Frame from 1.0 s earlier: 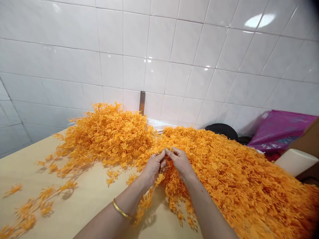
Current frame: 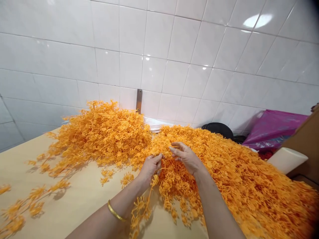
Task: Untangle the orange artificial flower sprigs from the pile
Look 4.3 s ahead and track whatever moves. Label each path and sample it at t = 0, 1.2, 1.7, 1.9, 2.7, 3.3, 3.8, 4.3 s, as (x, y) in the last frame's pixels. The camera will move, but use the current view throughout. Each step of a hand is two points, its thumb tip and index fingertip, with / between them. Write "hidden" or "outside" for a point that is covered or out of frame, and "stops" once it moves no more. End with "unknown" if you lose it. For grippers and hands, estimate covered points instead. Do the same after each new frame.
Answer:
orange artificial flower sprig: hidden (156, 189) (160, 190) (161, 193) (162, 196) (159, 194) (157, 190) (157, 185)
right hand: (170, 150)/(171, 146) (177, 144)/(182, 149) (200, 139)/(199, 145) (198, 141)/(197, 139) (201, 140)/(200, 138) (173, 157)/(175, 157) (177, 154)/(180, 157) (202, 137)/(203, 143)

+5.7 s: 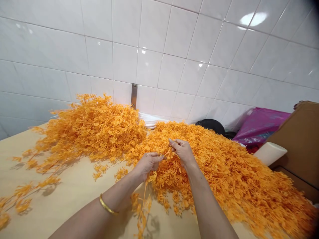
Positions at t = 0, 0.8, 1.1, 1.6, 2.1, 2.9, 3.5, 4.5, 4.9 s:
orange artificial flower sprig: (149, 182) (148, 184) (148, 183) (149, 186) (147, 183) (137, 180) (128, 169) (135, 168) (136, 172)
left hand: (167, 156)/(158, 161) (165, 163)/(156, 165) (165, 161)/(162, 161) (168, 159)/(167, 167) (166, 153)/(166, 163) (161, 143)/(158, 154) (134, 127)/(135, 132) (143, 135)/(145, 137) (152, 140)/(154, 144)
right hand: (170, 139)/(172, 147) (168, 140)/(169, 143) (158, 156)/(163, 159) (174, 140)/(171, 138) (161, 146)/(165, 151) (189, 128)/(191, 139) (182, 140)/(186, 137) (167, 142)/(168, 149) (160, 157)/(161, 155)

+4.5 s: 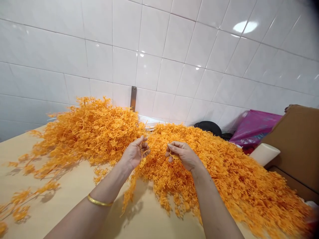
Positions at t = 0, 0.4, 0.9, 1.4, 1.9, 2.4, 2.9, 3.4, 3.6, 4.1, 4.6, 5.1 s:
orange artificial flower sprig: (137, 171) (138, 175) (137, 175) (143, 174) (147, 161) (151, 154) (149, 174) (161, 153) (157, 145) (153, 132) (124, 133) (134, 156)
left hand: (144, 138)/(146, 140) (153, 142)/(155, 147) (144, 138)/(145, 142) (140, 138)/(141, 141) (140, 136)/(140, 139) (139, 133)/(139, 138) (140, 134)/(142, 137) (147, 135)/(148, 140) (145, 132)/(144, 137) (146, 123)/(145, 130) (116, 112)/(117, 117) (126, 124)/(131, 124)
right hand: (168, 144)/(169, 151) (162, 159)/(162, 157) (177, 139)/(175, 138) (143, 162)/(146, 158) (156, 146)/(156, 151) (202, 135)/(202, 138) (147, 157)/(146, 157) (168, 137)/(170, 145) (167, 137)/(169, 144) (172, 132)/(174, 139) (154, 153)/(155, 155) (141, 162)/(140, 162)

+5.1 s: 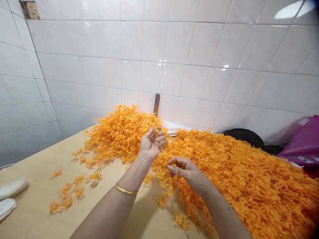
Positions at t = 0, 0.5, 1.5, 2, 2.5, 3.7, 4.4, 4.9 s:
orange artificial flower sprig: (162, 159) (179, 161) (184, 166) (186, 165) (186, 163) (179, 160) (181, 160) (187, 163)
left hand: (153, 128)/(159, 129) (182, 146)/(183, 150) (189, 159)/(186, 161) (188, 158)/(184, 159) (185, 154)/(183, 157) (182, 148)/(179, 151) (186, 153)/(179, 155) (192, 156)/(184, 160)
right hand: (169, 166)/(167, 166) (184, 154)/(185, 152) (191, 151)/(188, 155) (188, 150)/(186, 157) (197, 148)/(192, 152) (215, 147)/(219, 145) (189, 153)/(192, 160) (193, 147)/(196, 156)

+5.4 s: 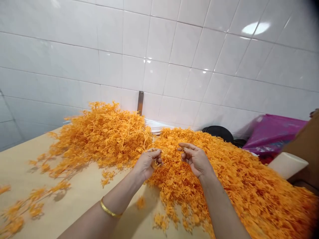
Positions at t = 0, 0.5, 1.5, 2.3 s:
orange artificial flower sprig: (159, 161) (164, 162) (152, 155) (154, 155)
left hand: (162, 151)/(158, 152) (167, 155)/(162, 158) (151, 143)/(152, 146) (164, 152)/(160, 159)
right hand: (181, 147)/(180, 144) (168, 148)/(172, 157) (155, 162)/(157, 165) (172, 160)/(172, 154)

